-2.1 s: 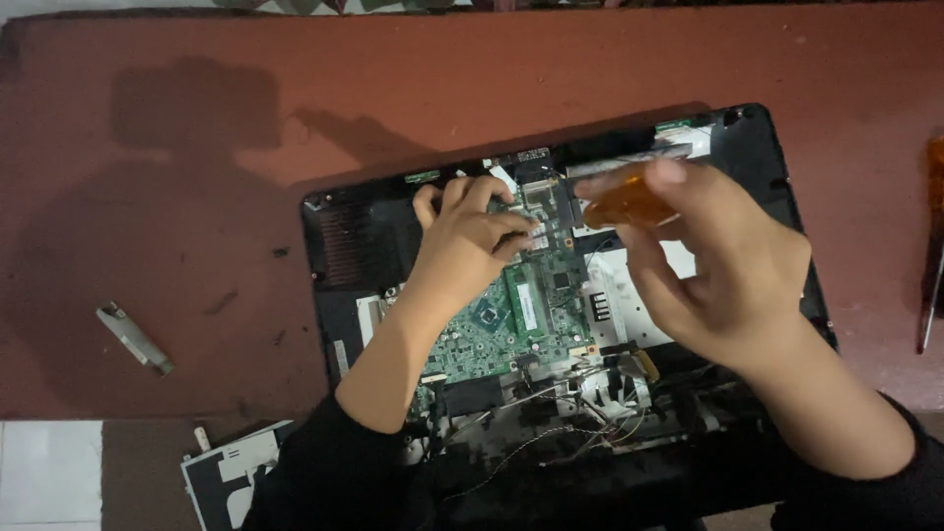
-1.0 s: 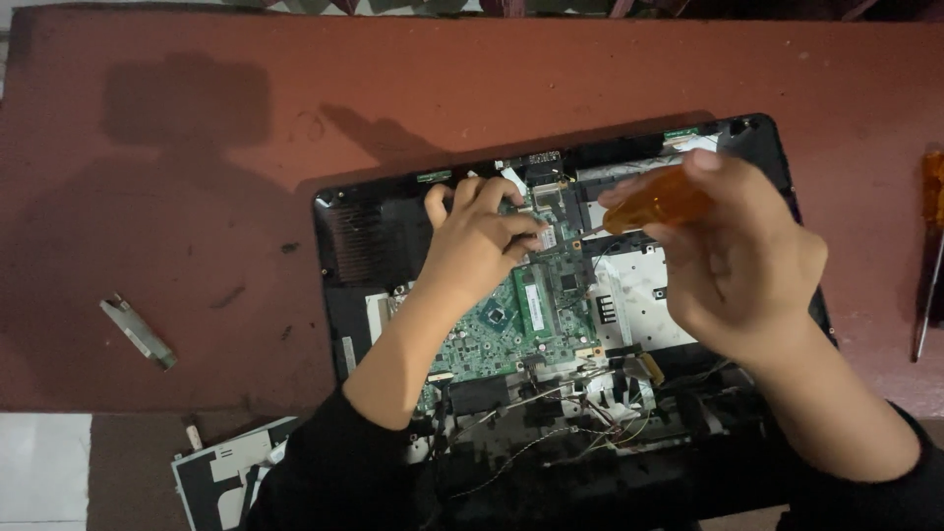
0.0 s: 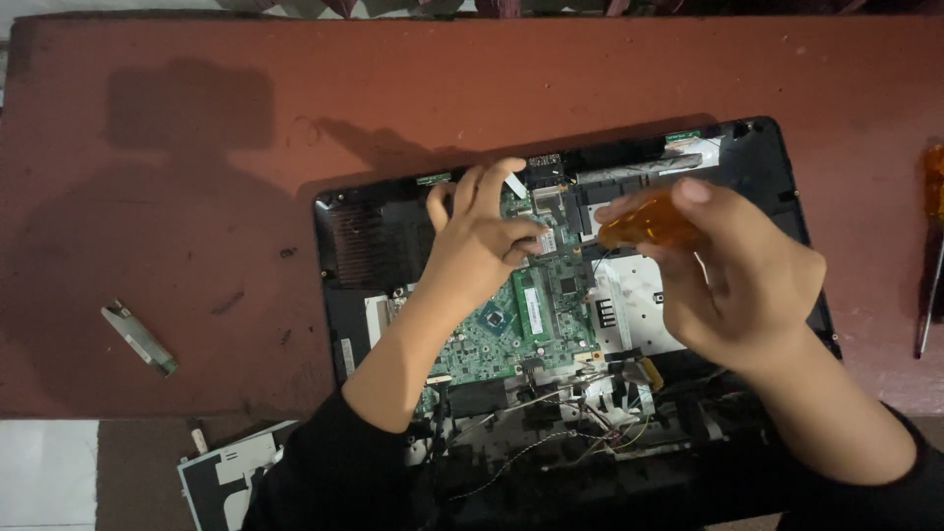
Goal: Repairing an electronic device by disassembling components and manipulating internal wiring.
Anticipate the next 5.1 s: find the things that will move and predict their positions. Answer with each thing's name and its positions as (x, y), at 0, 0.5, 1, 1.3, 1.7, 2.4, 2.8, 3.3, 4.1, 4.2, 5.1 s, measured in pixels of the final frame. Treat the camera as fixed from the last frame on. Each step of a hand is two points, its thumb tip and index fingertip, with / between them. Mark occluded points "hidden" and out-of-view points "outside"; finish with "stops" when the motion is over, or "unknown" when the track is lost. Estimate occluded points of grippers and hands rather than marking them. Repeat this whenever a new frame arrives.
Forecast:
long orange-handled screwdriver: (618, 232) (609, 250) (588, 269) (599, 234) (609, 200) (635, 236) (644, 249) (924, 89) (726, 167) (726, 167) (734, 164)
open black computer chassis with motherboard: (578, 333) (578, 333) (578, 333) (572, 353) (572, 346) (579, 352) stops
left hand: (536, 249)/(542, 239) (538, 257)/(543, 238) (545, 245)/(478, 151) (540, 250)/(481, 170) (542, 252)/(486, 171) (537, 264)/(485, 171) (546, 256)/(486, 168) (509, 227)/(494, 165) (489, 224)/(496, 164) stops
right hand: (660, 224)/(691, 182) (671, 222)/(635, 219) (603, 228)/(623, 197) (577, 208)/(609, 156) (568, 181)/(644, 176) (616, 249)/(607, 221) (665, 233)/(721, 208) outside (859, 91)/(774, 135) (864, 92)/(775, 135) (880, 97)/(787, 123)

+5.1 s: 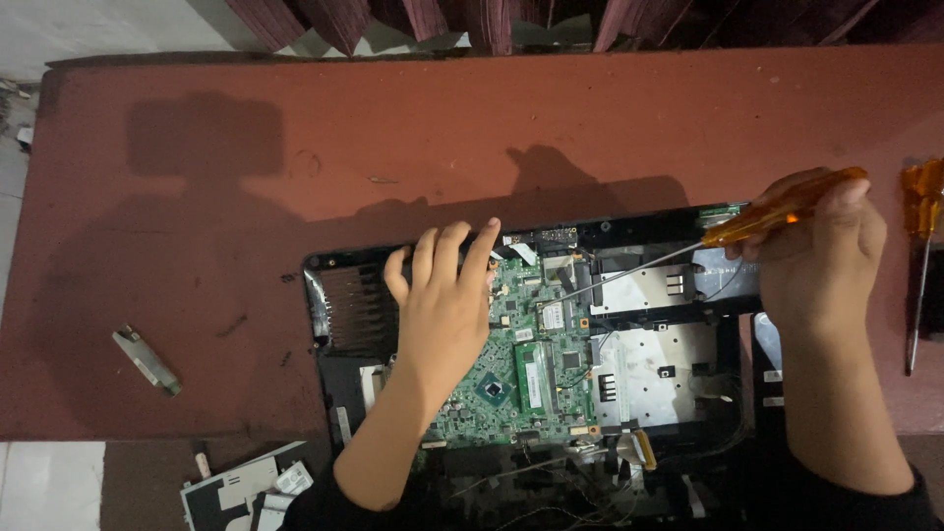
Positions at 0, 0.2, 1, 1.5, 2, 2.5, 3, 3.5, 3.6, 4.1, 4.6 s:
long orange-handled screwdriver: (721, 236) (721, 235) (720, 236) (720, 236) (723, 235) (746, 220) (737, 229) (743, 248) (752, 255) (753, 248) (764, 228)
left hand: (485, 274)/(490, 225) (485, 274)/(490, 225) (485, 276)/(490, 225) (485, 276)/(490, 225) (487, 277)/(490, 226) (482, 279)/(492, 227) (485, 276)/(491, 227) (485, 275)/(491, 225) (485, 272)/(493, 236) (477, 284)/(510, 252) (519, 270)/(515, 253)
right hand: (860, 191)/(774, 198) (861, 189)/(783, 194) (861, 192)/(776, 192) (858, 191)/(773, 195) (863, 191)/(783, 197) (893, 182)/(799, 187) (889, 204)/(796, 198) (918, 239)/(848, 216) (919, 261)/(854, 224) (928, 266)/(866, 206) (917, 203)/(874, 197)

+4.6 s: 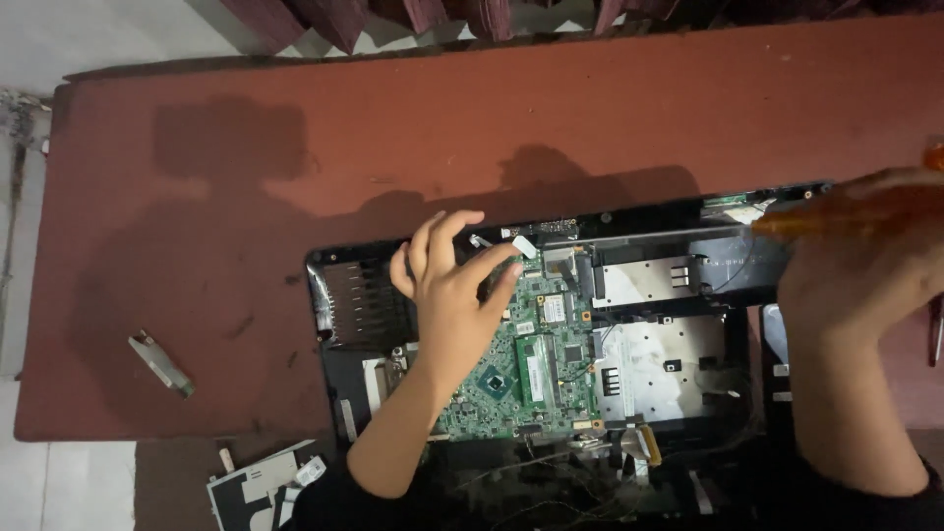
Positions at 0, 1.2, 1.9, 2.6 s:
long orange-handled screwdriver: (771, 227) (769, 178) (753, 175) (712, 177)
left hand: (520, 271)/(516, 254) (520, 263)/(522, 255) (505, 271)/(520, 265) (519, 241)/(502, 246)
right hand: (934, 200)/(889, 194) (929, 164)/(837, 159) (873, 172)/(821, 150) (811, 168)/(773, 162)

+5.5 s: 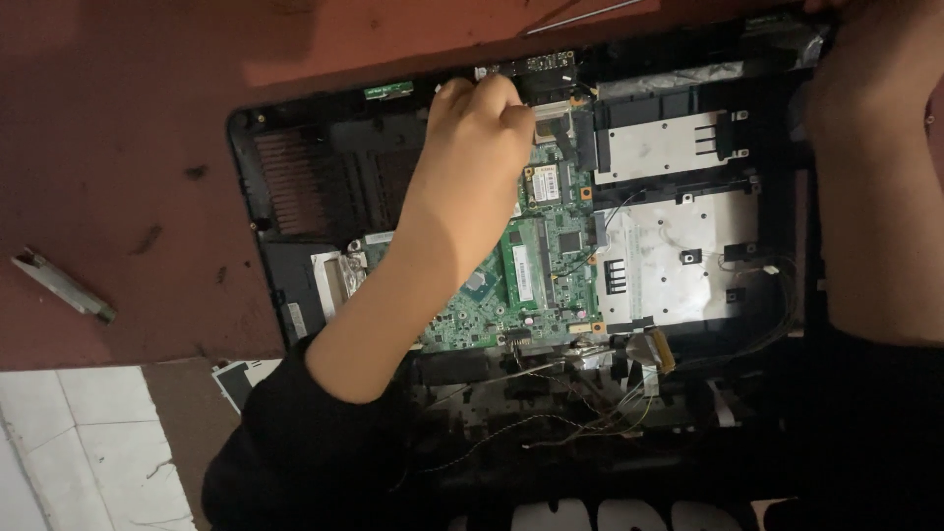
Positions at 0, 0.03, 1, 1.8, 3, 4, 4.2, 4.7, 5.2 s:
left hand: (496, 148)/(516, 152) (495, 147)/(515, 154) (512, 107)/(520, 105) (522, 122)/(527, 119) (522, 137)/(532, 130) (524, 124)/(543, 122) (536, 122)/(545, 121) (507, 124)/(527, 116) (264, 228)/(253, 187)

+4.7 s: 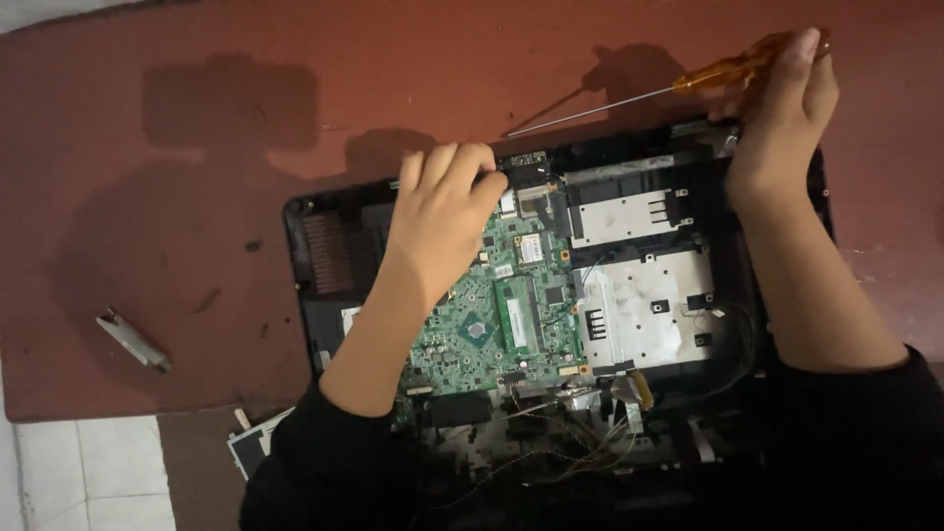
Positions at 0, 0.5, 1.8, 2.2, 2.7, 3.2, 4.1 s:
long orange-handled screwdriver: (693, 83) (723, 63) (773, 393) outside outside outside outside
left hand: (478, 196)/(491, 189) (311, 243)/(309, 216) (368, 501)/(357, 472) outside/(319, 515) outside/(326, 529) (221, 519)/(248, 472) (364, 364)/(368, 357)
right hand: (814, 43)/(758, 53) (878, 18)/(817, 31) (690, 395)/(678, 397) outside (653, 515)/(641, 498) outside/(557, 529) outside/(568, 510)

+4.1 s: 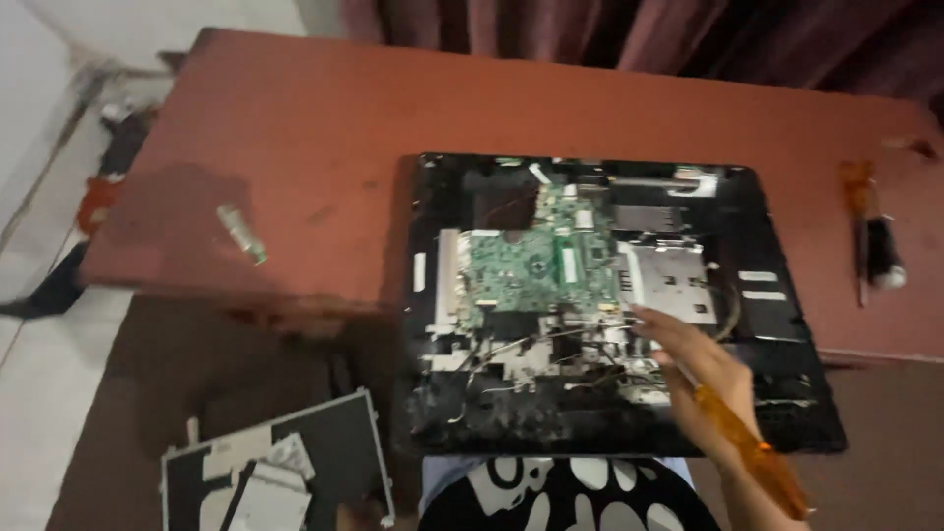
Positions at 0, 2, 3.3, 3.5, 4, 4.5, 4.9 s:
long orange-handled screwdriver: (708, 403) hidden hidden hidden (811, 448) (927, 443) (880, 439)
silver optical disc drive: (270, 504) (286, 458) (240, 443) (280, 441) (723, 347) (920, 335) (866, 336)
left hand: (360, 375)/(365, 371) (311, 467)/(287, 496) (243, 474)/(241, 452) (270, 437)/(252, 396) (715, 313)/(725, 277) (686, 286)/(703, 269) (660, 377)/(674, 375)

